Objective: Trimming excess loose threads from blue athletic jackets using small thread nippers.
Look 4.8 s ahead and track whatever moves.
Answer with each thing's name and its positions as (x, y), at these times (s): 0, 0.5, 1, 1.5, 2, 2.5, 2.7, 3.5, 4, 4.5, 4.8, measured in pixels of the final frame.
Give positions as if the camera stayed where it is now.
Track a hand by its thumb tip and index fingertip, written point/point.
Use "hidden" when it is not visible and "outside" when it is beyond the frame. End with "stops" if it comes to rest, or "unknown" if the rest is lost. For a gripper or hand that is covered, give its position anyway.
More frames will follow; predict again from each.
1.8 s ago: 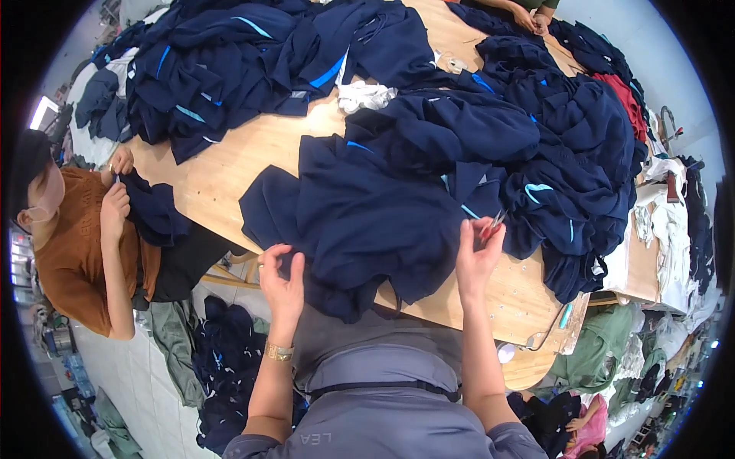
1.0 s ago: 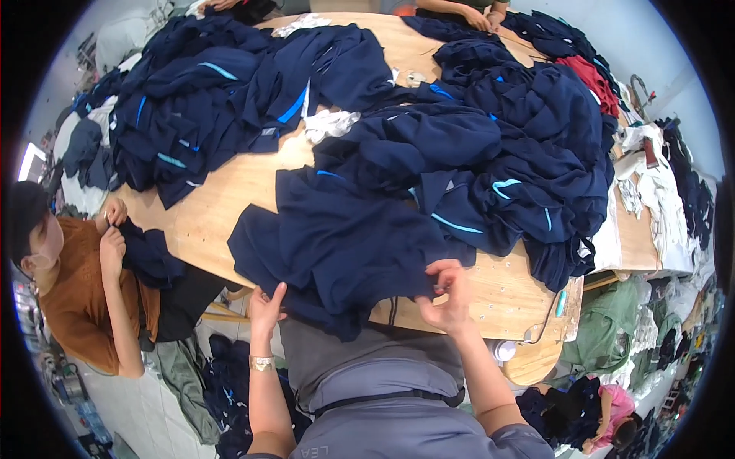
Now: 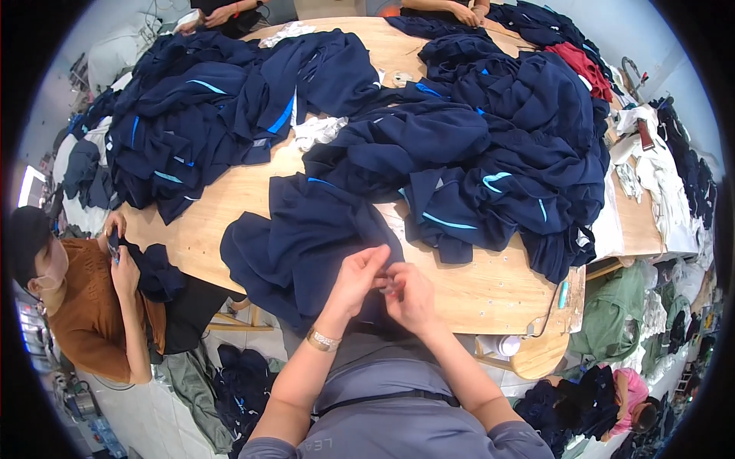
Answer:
navy athletic garment with blue trim: (316, 252) (308, 247) (302, 246) (301, 247) (299, 247) (299, 248) (298, 247) (303, 264) (334, 235) (361, 219) (313, 186)
red thread nippers: (389, 283) (413, 254) (419, 263) (408, 263) (386, 272) (387, 273) (410, 255) (502, 233) (467, 228) (511, 182) (563, 113)
left hand: (384, 252)/(391, 257) (367, 274)/(367, 260) (360, 273)/(361, 264) (363, 275)/(365, 266) (354, 271)/(360, 263) (358, 274)/(365, 268) (340, 263)/(339, 239) (183, 260)/(192, 255) (297, 235)/(289, 227) (276, 189)/(270, 171) (146, 169)/(139, 149)
right hand: (390, 284)/(395, 279) (380, 265)/(398, 260) (391, 267)/(412, 266) (379, 274)/(397, 266) (377, 282)/(396, 277) (378, 284)/(398, 278) (398, 263)/(413, 264) (449, 246)/(477, 239) (442, 236)/(461, 232) (496, 202)/(514, 191) (531, 126)/(556, 115)

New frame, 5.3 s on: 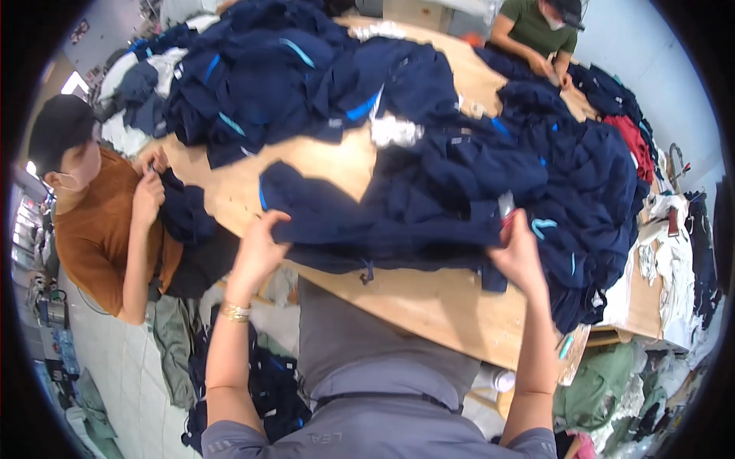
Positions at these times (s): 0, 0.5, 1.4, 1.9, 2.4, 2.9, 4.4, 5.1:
navy athletic garment with blue trim: (379, 224) (364, 249) (349, 251) (362, 240) (399, 236) (398, 245) (399, 236) (385, 253)
red thread nippers: (506, 216) (465, 290) (445, 293) (396, 272) (452, 273) (467, 252) (403, 277) (442, 271)
left hand: (286, 245)/(287, 222) (383, 306)/(377, 293) (272, 297)/(286, 296) (321, 259)/(332, 266) (365, 235)/(377, 244) (368, 228)/(366, 218) (382, 235)/(371, 219) (409, 333)/(406, 327)
right hand: (486, 240)/(509, 226) (447, 292)/(465, 288) (440, 300)/(446, 290) (363, 282)/(384, 278) (414, 267)/(437, 274) (421, 259)/(447, 264) (397, 289)/(423, 285) (424, 279)/(443, 286)

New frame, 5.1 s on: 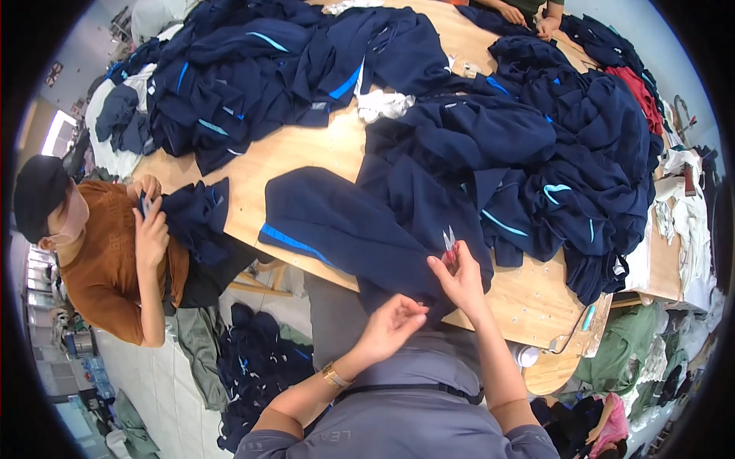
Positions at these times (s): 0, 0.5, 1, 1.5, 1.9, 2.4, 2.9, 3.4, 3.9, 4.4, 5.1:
navy athletic garment with blue trim: (385, 235) (394, 244) (372, 234) (386, 241) (399, 223) (388, 232) (397, 238) (404, 242) (407, 232) (405, 227) (408, 225)
red thread nippers: (450, 247) (424, 224) (444, 239) (439, 232) (434, 237) (418, 241) (469, 240) (495, 248) (479, 260) (423, 263) (403, 266)
left hand: (421, 318)/(417, 312) (379, 234)/(378, 225) (293, 213)/(281, 202) (332, 200)/(326, 196) (377, 238)/(371, 226) (421, 309)/(417, 295) (308, 236)/(329, 239) (369, 273)/(383, 277) (374, 248)/(390, 248) (380, 257)/(374, 247) (383, 265)/(375, 251)
right hand: (431, 258)/(452, 262) (412, 244)/(431, 234) (424, 254)/(439, 248) (407, 245)/(419, 238) (402, 254)/(422, 248) (400, 272)/(425, 250) (440, 252)/(456, 246) (456, 258)/(477, 259) (443, 264)/(462, 269) (414, 270)/(427, 277) (395, 277)/(414, 274)

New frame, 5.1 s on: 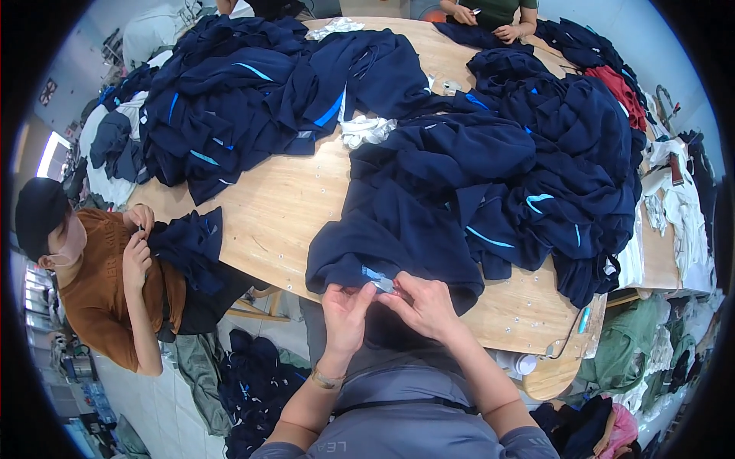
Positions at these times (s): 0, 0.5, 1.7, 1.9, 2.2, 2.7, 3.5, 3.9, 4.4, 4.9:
navy athletic garment with blue trim: (393, 247) (392, 245) (384, 262) (378, 263) (382, 257) (391, 252) (394, 249) stops
red thread nippers: (390, 287) (394, 284) (423, 273) (420, 275) (396, 277) (419, 270) (384, 283) (389, 283) (384, 285) (384, 286)
left hand: (370, 287)/(362, 274) (363, 283)/(358, 268) (380, 314)/(389, 311) (377, 336)/(384, 338) (304, 274)/(318, 275) (320, 264)/(332, 265) (330, 279)/(347, 274) stops
right hand: (383, 298)/(402, 293) (387, 294)/(407, 294) (399, 275)/(409, 268) (398, 280)/(409, 266) (397, 280)/(397, 270) (405, 277)/(417, 269) (377, 294)/(396, 283) (380, 294)/(400, 287) (377, 296)/(398, 286) (376, 298)/(396, 288)

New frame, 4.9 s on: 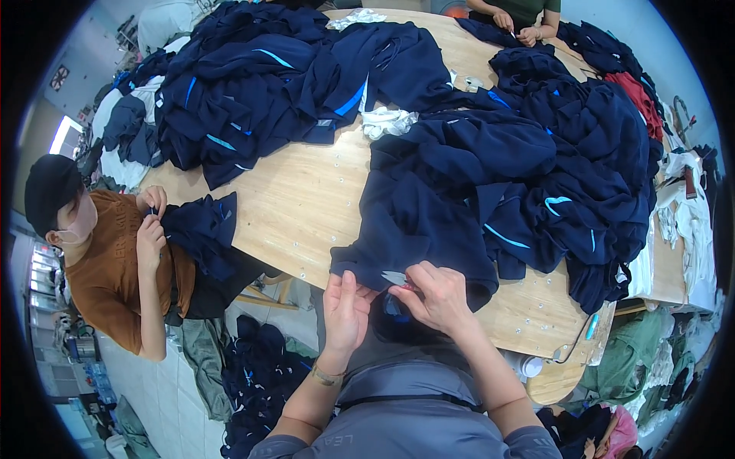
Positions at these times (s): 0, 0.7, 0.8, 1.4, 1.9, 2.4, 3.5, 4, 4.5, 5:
red thread nippers: (400, 280) (396, 279) (399, 273) (397, 281) (399, 281) (414, 265) (403, 270) (450, 238) (467, 239) (437, 279)
left hand: (343, 273)/(359, 266) (342, 274)/(359, 267) (342, 274)/(360, 267) (346, 276)/(360, 270) (343, 276)/(361, 268) (350, 273)/(363, 263) (350, 275)/(365, 266) (368, 273)/(366, 257) (396, 258)/(399, 261) (401, 262)/(396, 258)
right hand: (391, 292)/(412, 283) (388, 291)/(409, 282) (389, 288)/(410, 280) (389, 292)/(412, 284) (393, 293)/(411, 285) (401, 277)/(417, 266) (392, 285)/(414, 279) (424, 256)/(441, 257) (436, 257)/(456, 258) (415, 275)/(434, 272)

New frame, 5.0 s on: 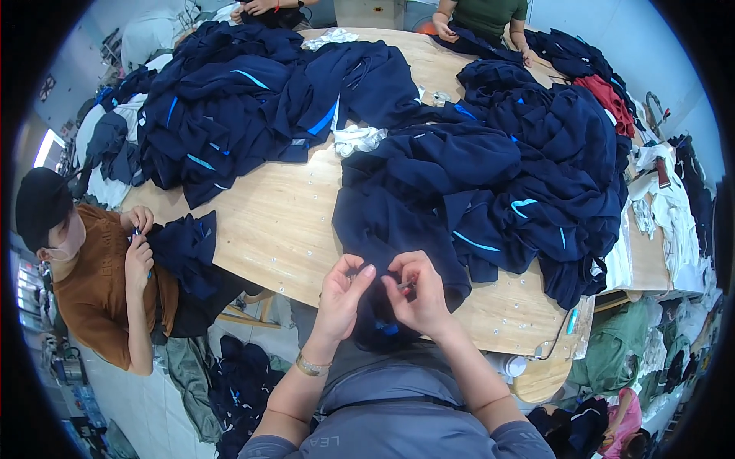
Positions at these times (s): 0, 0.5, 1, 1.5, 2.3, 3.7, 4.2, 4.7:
red thread nippers: (408, 285) (439, 280) (440, 277) (416, 278) (422, 271) (409, 276) (407, 275) (420, 283)
left hand: (372, 270)/(368, 267) (387, 281)/(387, 272) (393, 268)/(389, 274) (384, 269)/(391, 269) (383, 270)/(388, 271) (383, 273)/(382, 265) (387, 276)/(384, 264) (376, 262)/(375, 256)
right hand: (387, 282)/(404, 277) (409, 284)/(429, 275) (418, 276)/(438, 269) (410, 284)/(421, 291) (417, 277)/(427, 283) (403, 286)/(422, 283) (401, 285)/(419, 282) (393, 274)/(407, 275)

